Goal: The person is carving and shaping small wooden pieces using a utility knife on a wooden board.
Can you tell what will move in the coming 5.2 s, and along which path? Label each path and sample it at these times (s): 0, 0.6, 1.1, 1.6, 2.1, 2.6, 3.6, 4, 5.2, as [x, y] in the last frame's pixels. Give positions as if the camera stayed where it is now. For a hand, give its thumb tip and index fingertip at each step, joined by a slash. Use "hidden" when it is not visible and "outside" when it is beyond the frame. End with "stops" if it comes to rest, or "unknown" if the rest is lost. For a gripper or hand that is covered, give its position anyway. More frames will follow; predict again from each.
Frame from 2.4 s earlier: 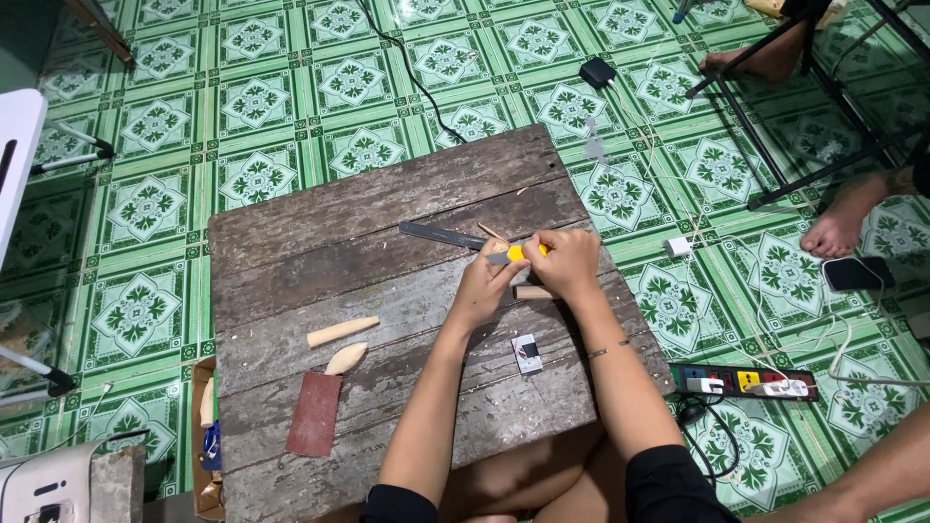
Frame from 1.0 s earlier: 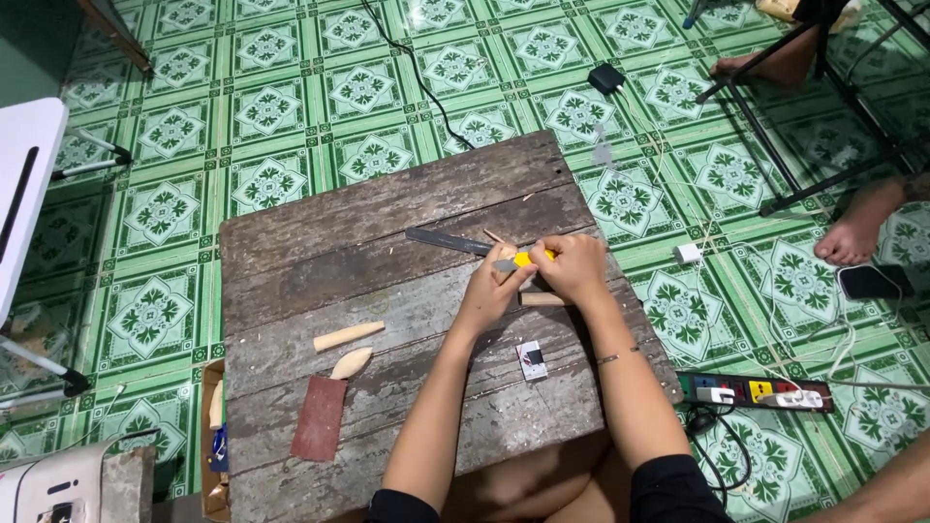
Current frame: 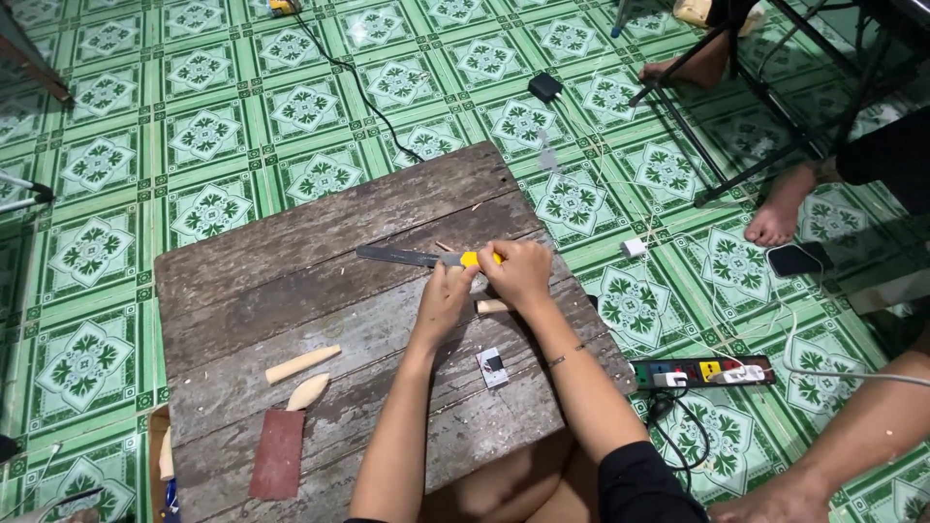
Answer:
yellow utility knife: [481, 259] [508, 228] [591, 226] [573, 222] [514, 233] [512, 229] [576, 221] [585, 235] [481, 231]
left hand: [481, 271]/[468, 275] [452, 258]/[466, 275] [457, 262]/[466, 286] stops
right hand: [489, 248]/[497, 267] [492, 229]/[508, 234] [615, 218]/[596, 206] [587, 211]/[569, 199] [507, 220]/[495, 221] [513, 216]/[499, 210] [581, 212]/[592, 213] [594, 225]/[593, 231] [481, 235]/[474, 223]

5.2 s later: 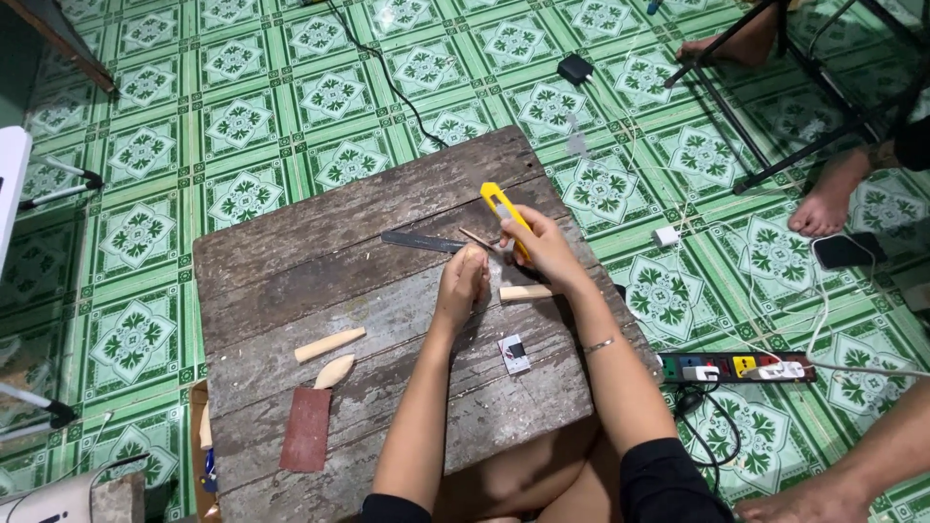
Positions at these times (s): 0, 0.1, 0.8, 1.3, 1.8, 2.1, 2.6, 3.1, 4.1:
yellow utility knife: [507, 216] [509, 218] [518, 217] [511, 254] stops
left hand: [480, 253]/[486, 269] [479, 253]/[487, 268] [480, 258]/[486, 270] [506, 268]/[498, 271] [507, 266]/[496, 265] [509, 261]/[493, 266] [513, 262]/[494, 270] [507, 265]/[494, 262] [502, 258]/[491, 271]
right hand: [506, 221]/[499, 208] [508, 225]/[501, 213] [526, 202]/[506, 231] [513, 243]/[527, 263] [514, 239]/[535, 261] stops

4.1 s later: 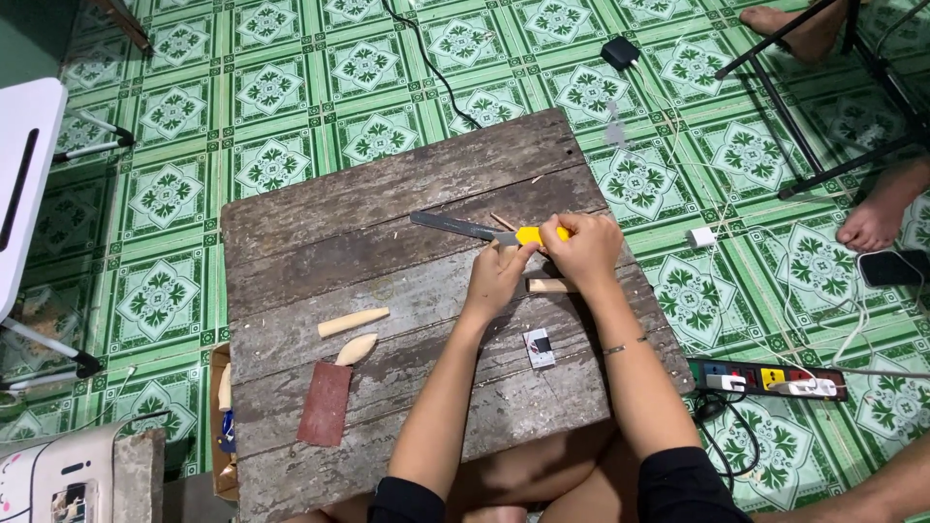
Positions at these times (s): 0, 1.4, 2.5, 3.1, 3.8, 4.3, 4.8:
small carved wooden piece: hidden [508, 247] [498, 228] [501, 232] stops
left hand: [535, 244]/[522, 257] [546, 252]/[533, 253] [499, 229]/[510, 225] [503, 228]/[516, 235] [511, 243]/[517, 228] [530, 243]/[524, 233] [533, 244]/[524, 237]

